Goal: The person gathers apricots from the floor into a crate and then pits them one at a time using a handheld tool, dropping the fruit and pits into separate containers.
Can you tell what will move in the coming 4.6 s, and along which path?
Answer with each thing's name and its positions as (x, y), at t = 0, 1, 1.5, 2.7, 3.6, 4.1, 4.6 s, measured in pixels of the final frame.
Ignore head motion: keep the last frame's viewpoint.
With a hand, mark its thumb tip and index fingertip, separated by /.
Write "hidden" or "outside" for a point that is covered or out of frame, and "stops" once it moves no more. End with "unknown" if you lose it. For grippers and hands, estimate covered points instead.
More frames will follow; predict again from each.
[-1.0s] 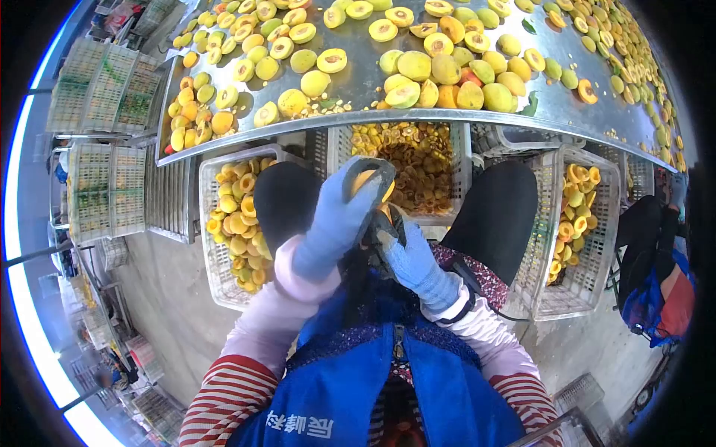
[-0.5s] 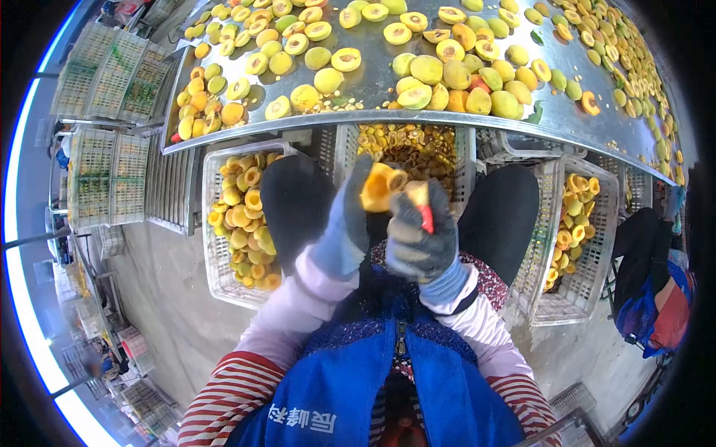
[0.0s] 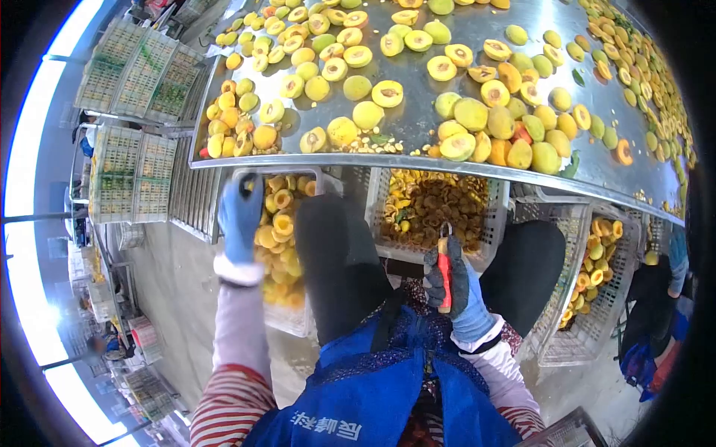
red-handled pitting tool: (444, 268) (434, 248) (435, 271) (426, 307) (443, 270) (436, 233) (455, 247)
yellow apricot half: (265, 136) (415, 222) (423, 251) (425, 260) hidden hidden hidden
yellow apricot half: (272, 112) (272, 112) (272, 112) (272, 112) (277, 103) (413, 219) (409, 244)
left hand: (263, 180)/(251, 175) (417, 223)/(427, 195) (436, 253)/(443, 233) (435, 259)/(448, 248) (287, 108)/(266, 97) (418, 243)/(417, 188) (396, 226)/(413, 215)
right hand: (457, 241)/(433, 261) (421, 271)/(446, 236) (421, 294)/(447, 254) (440, 280)/(415, 310) (452, 241)/(428, 268) (443, 198)/(422, 205) (432, 270)/(445, 241)

